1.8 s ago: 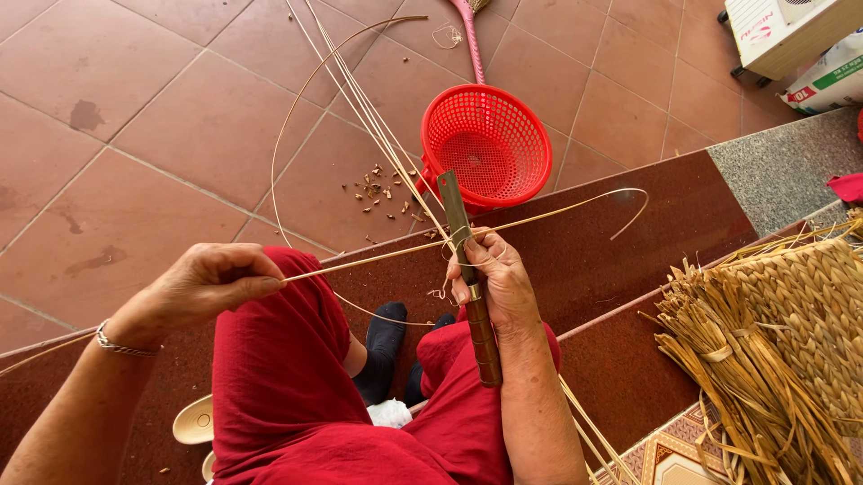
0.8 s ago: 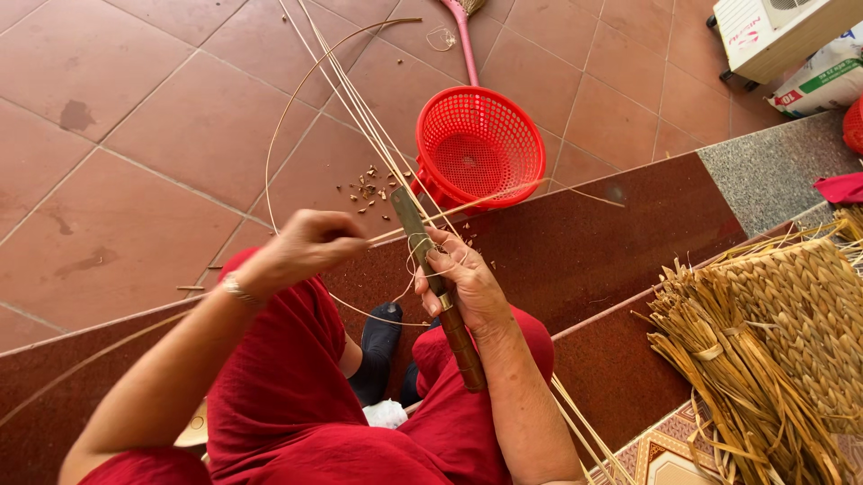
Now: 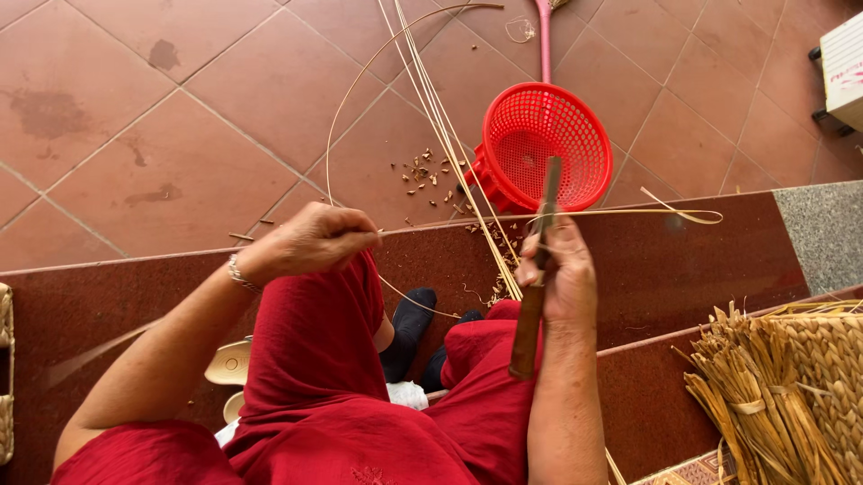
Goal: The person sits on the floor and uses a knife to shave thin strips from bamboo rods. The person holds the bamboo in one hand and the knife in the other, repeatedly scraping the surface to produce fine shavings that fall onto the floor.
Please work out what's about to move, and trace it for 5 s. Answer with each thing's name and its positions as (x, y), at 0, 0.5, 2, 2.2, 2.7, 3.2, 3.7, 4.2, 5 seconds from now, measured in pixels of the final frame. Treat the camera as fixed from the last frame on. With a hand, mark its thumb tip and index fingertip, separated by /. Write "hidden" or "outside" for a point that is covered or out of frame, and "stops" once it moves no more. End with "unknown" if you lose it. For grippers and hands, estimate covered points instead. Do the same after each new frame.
wooden-handled knife: (537, 269) (447, 303) (507, 282) (525, 279) (555, 280) (477, 289) (520, 273) (453, 297) (496, 280)
long thin bamboo strip: (378, 233) (385, 263) (388, 267) (374, 263) (361, 240) (417, 246) (377, 239) (390, 259) (382, 257)
left hand: (371, 244)/(375, 248) (412, 264)/(420, 271) (303, 295)/(308, 302) (265, 292)/(273, 294) (211, 259)/(219, 261) (435, 247)/(437, 252) (378, 246)/(383, 248) (413, 262)/(423, 260) (361, 267)/(364, 273)
right hand: (556, 228)/(549, 208) (440, 267)/(432, 260) (512, 244)/(508, 236) (535, 241)/(531, 230) (571, 239)/(568, 224) (479, 250)/(468, 235) (533, 236)/(520, 217) (452, 258)/(440, 250) (503, 243)/(498, 236)

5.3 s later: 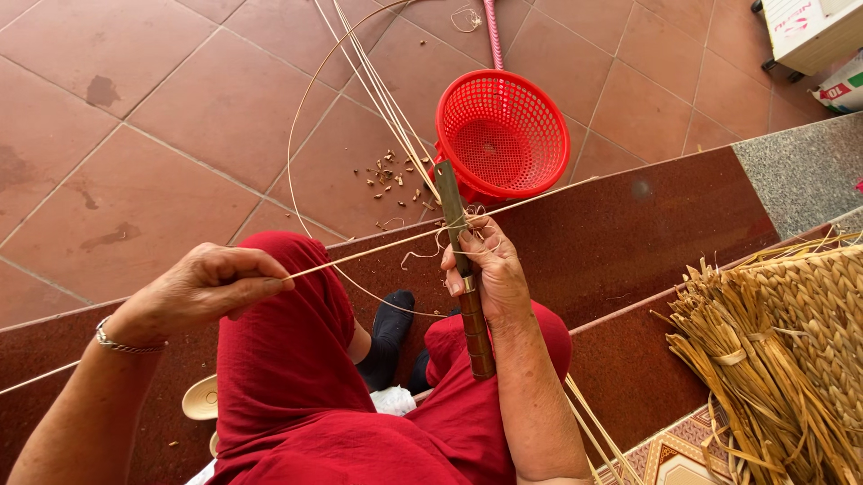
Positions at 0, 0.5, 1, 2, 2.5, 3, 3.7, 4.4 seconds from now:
wooden-handled knife: (465, 269) (489, 261) (486, 266) (424, 294) (443, 282) (451, 278) (480, 265) (474, 259)
long thin bamboo strip: (317, 268) (304, 255) (291, 238) (407, 246) (401, 247) (384, 255) (358, 256) (350, 240)
left hand: (277, 287)/(288, 293) (195, 288)/(212, 283) (248, 256)/(261, 257) (379, 263)/(386, 262) (362, 268)/(369, 269) (329, 285)/(336, 286) (265, 293)/(277, 294) (282, 274)/(289, 250)
right hand: (468, 231)/(463, 223) (498, 225)/(493, 217) (495, 222)/(476, 211) (414, 257)/(405, 248) (440, 245)/(433, 235) (453, 238)/(446, 230) (487, 226)/(480, 214) (479, 222)/(482, 212)

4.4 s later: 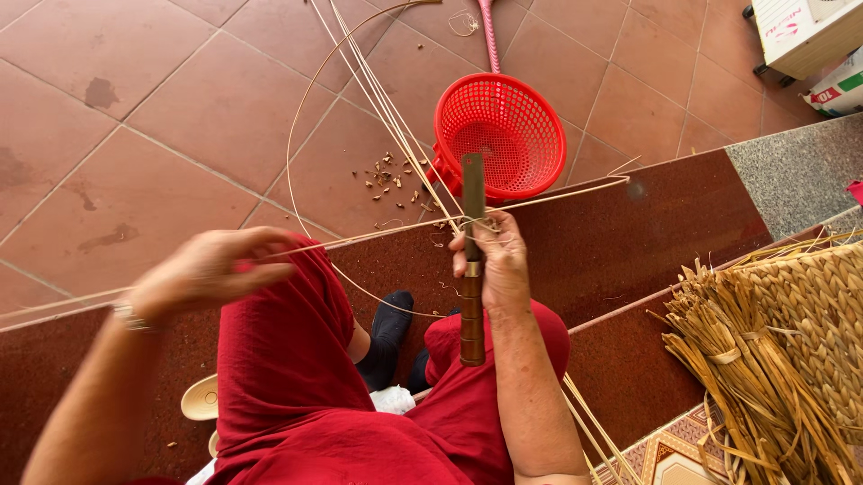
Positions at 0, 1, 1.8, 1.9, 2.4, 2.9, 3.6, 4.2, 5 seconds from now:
wooden-handled knife: (473, 259) (465, 262) (506, 254) (512, 254) (443, 263) (461, 254) (471, 222) (453, 223) (493, 204)
long thin bamboo strip: (351, 240) (379, 242) (327, 232) (320, 231) (385, 233) (392, 228) (385, 182) (374, 200) (393, 181)
left hand: (283, 272)/(290, 249) (349, 260)/(354, 255) (200, 263)/(212, 255) (183, 261)/(196, 254) (388, 241)/(392, 233) (367, 236)/(364, 234) (378, 201)/(382, 194) (425, 192)/(419, 188) (372, 190)/(368, 186)
right hand: (478, 221)/(480, 212) (475, 224)/(475, 213) (520, 218)/(522, 211) (525, 219)/(526, 211) (444, 230)/(447, 220) (463, 219)/(461, 213) (479, 182)/(479, 177) (452, 186)/(449, 180) (499, 170)/(493, 169)

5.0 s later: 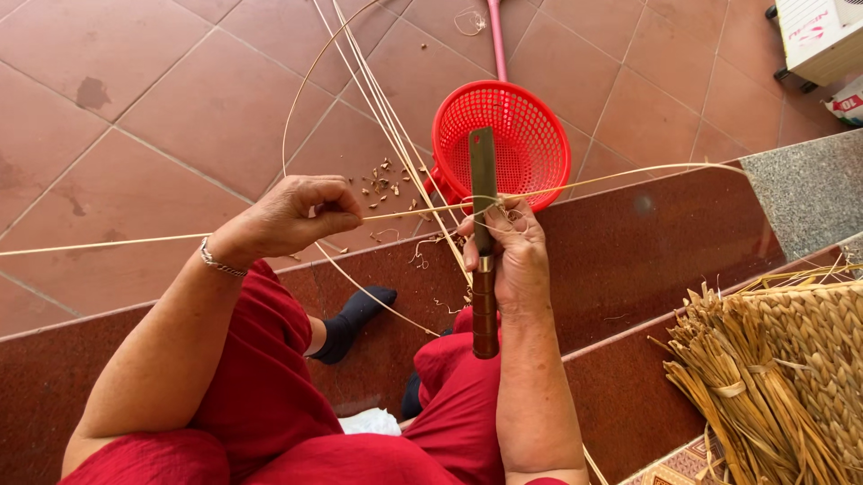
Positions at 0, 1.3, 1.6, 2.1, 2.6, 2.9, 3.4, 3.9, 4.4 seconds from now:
wooden-handled knife: (484, 244) (495, 252) (509, 250) (453, 257) (479, 252) (486, 245) (468, 258) (451, 262) (489, 250)
long thin bamboo strip: (378, 217) (414, 218) (428, 212) (460, 211) (479, 210) (466, 206) (381, 207) (376, 226) (361, 212)
left hand: (356, 225)/(352, 220) (366, 226)/(361, 224) (322, 218)/(317, 216) (408, 226)/(407, 218) (384, 226)/(382, 224) (377, 220)/(378, 208) (393, 209)/(399, 205) (401, 228)/(403, 225) (350, 219)/(352, 214)
right hand: (491, 209)/(485, 206) (504, 212)/(499, 211) (521, 210)/(519, 207) (454, 217)/(459, 209) (486, 214)/(484, 207) (496, 207)/(494, 205) (472, 221)/(462, 195) (452, 223)/(449, 210) (497, 211)/(494, 205)

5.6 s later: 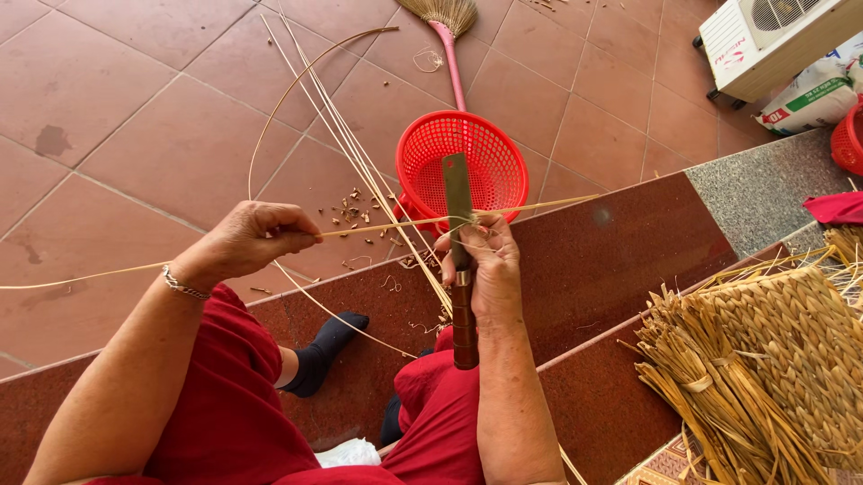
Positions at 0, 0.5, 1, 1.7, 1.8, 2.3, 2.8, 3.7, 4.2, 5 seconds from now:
wooden-handled knife: (461, 261) (421, 271) (445, 264) (441, 256) (419, 269) (383, 259) (296, 190) (492, 209) (458, 222) (465, 240)
long thin bamboo strip: (276, 240) (209, 291) (135, 307) (108, 307) (105, 307) (80, 320) (55, 304) (50, 283) (48, 274) outside
left hand: (310, 242)/(315, 238) (375, 251)/(380, 238) (352, 247)/(361, 236) (345, 204)/(345, 189) (374, 211)/(371, 199) (353, 191)/(355, 201) (294, 158)/(283, 178) unknown
right hand: (469, 223)/(470, 217) (420, 236)/(424, 229) (447, 227)/(449, 221) (443, 221)/(444, 211) (417, 231)/(417, 223) (453, 211)/(449, 213) (418, 259)/(424, 235) (503, 204)/(478, 204) (463, 220)/(449, 218) (470, 219)/(470, 220)

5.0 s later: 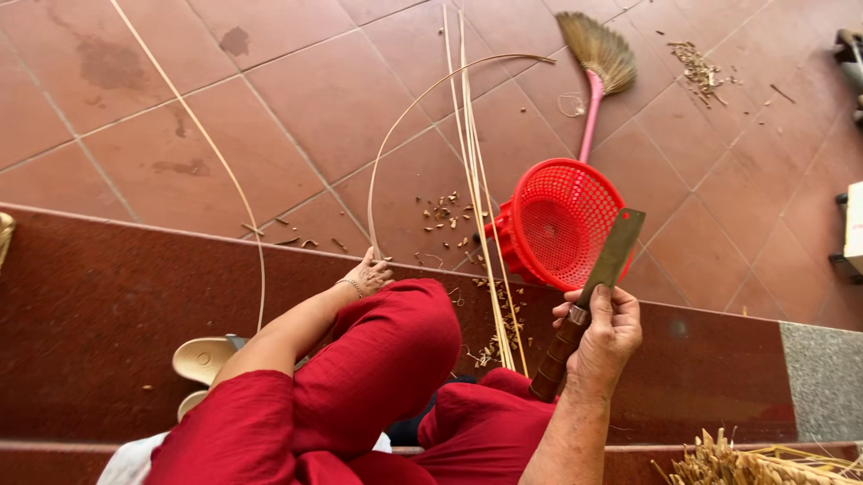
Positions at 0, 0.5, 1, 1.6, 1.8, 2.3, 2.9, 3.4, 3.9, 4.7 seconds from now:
wooden-handled knife: (587, 303) (600, 302) (574, 322) (528, 322) (527, 321) (534, 317) (572, 313) (566, 315) (606, 326) (583, 317)
long curved bamboo strip: (383, 145) (366, 120) (411, 135) (394, 182) (398, 184) (385, 195) (371, 192) (364, 209) (351, 199) (431, 243)
left hand: (389, 290)/(391, 280) (428, 201)/(426, 203) (462, 184)/(464, 182) (522, 284)/(532, 274) (516, 288)/(531, 276) (510, 290)/(512, 283) (493, 277)/(498, 274) (494, 277)/(496, 275) (458, 255)/(457, 250) (460, 299)/(483, 287)
right hand: (603, 286)/(600, 287) (622, 290)/(616, 279) (593, 300)/(583, 282) (534, 298)/(535, 283) (534, 298)/(534, 286) (544, 293)/(541, 284) (585, 292)/(585, 286) (582, 293)/(583, 285) (626, 305)/(625, 299) (599, 294)/(604, 289)

